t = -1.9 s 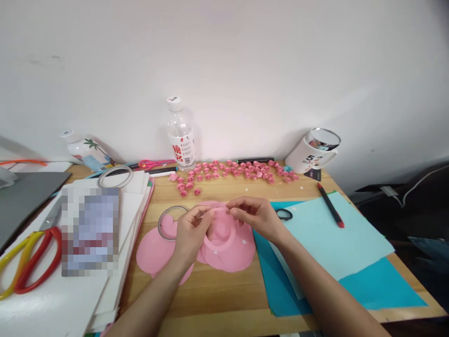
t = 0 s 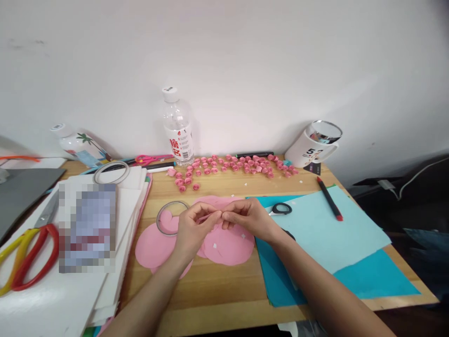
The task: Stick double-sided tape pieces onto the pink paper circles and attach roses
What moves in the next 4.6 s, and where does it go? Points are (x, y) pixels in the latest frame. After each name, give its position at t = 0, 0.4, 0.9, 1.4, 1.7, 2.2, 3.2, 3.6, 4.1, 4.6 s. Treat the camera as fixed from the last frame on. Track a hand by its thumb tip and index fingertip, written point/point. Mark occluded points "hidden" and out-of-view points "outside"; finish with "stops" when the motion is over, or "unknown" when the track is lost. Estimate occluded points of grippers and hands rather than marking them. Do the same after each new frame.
right hand: (222, 217)/(218, 220) (222, 217)/(219, 220) (222, 213)/(220, 216) (222, 215)/(222, 208) (225, 209)/(223, 204) (223, 214)/(226, 204) (223, 211)/(223, 203) (224, 210)/(222, 202) (223, 216)/(228, 205) (226, 215)/(226, 199)

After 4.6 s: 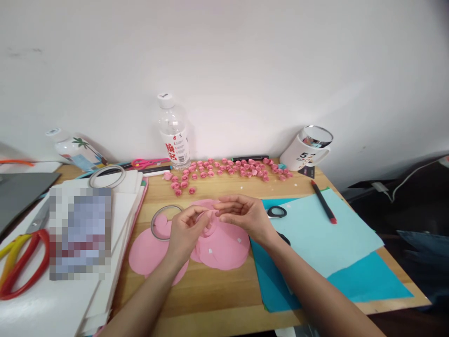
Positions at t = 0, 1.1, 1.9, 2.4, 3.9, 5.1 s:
left hand: (214, 214)/(213, 216) (218, 218)/(217, 223) (224, 230)/(222, 245) (225, 228)/(220, 241) (211, 216)/(214, 210) (212, 216)/(217, 213)
right hand: (221, 220)/(221, 203) (219, 224)/(225, 211) (219, 255)/(225, 224) (210, 251)/(222, 231) (229, 205)/(228, 205) (222, 219)/(230, 214)

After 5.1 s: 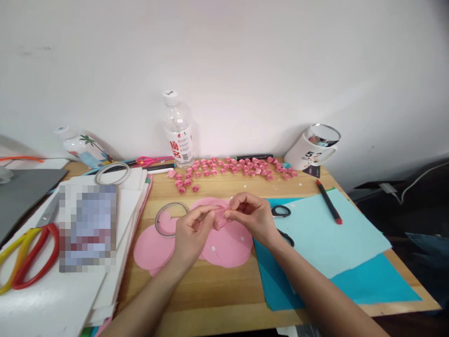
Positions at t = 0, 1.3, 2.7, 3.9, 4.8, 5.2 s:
right hand: (225, 217)/(233, 212) (228, 207)/(229, 205) (229, 206)/(232, 204) (232, 201)/(232, 199) (231, 202)/(230, 197) (230, 204)/(232, 201)

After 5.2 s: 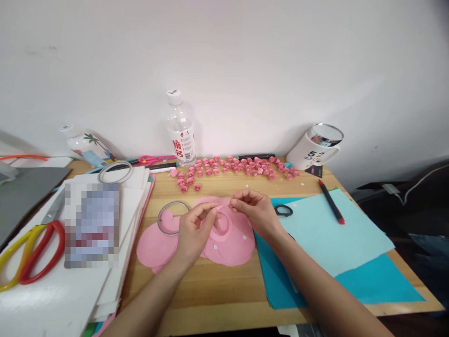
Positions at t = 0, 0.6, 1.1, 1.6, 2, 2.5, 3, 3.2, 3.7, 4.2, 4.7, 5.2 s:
left hand: (217, 211)/(221, 209) (217, 211)/(220, 207) (219, 211)/(221, 210) (218, 211)/(221, 209) (217, 211)/(219, 207) (218, 211)/(221, 208) (217, 210)/(219, 207) (217, 210)/(220, 208) (216, 209)/(218, 205) (218, 210)/(220, 207) (216, 210)/(217, 218) (219, 210)/(219, 208)

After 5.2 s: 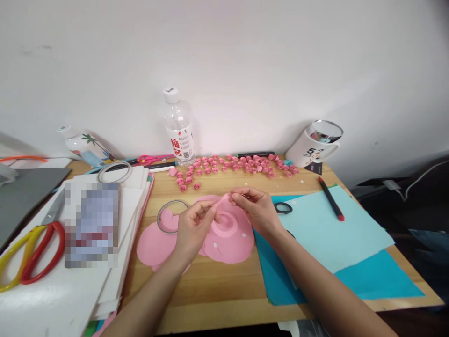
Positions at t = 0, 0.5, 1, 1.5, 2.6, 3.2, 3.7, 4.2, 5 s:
left hand: (218, 208)/(218, 206) (220, 210)/(220, 207) (219, 209)/(219, 206) (220, 211)/(220, 206) (220, 211)/(225, 213) (221, 211)/(227, 209) (220, 210)/(223, 224) (218, 209)/(222, 220) (220, 210)/(223, 220)

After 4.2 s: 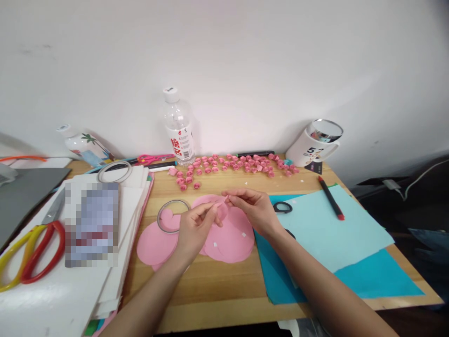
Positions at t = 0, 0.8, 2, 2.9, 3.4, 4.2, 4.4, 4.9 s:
left hand: (218, 208)/(222, 220) (220, 209)/(223, 220) (218, 210)/(224, 206) (220, 210)/(225, 205) (219, 209)/(224, 205) (220, 210)/(224, 206) (223, 210)/(226, 209) (221, 209)/(225, 206)

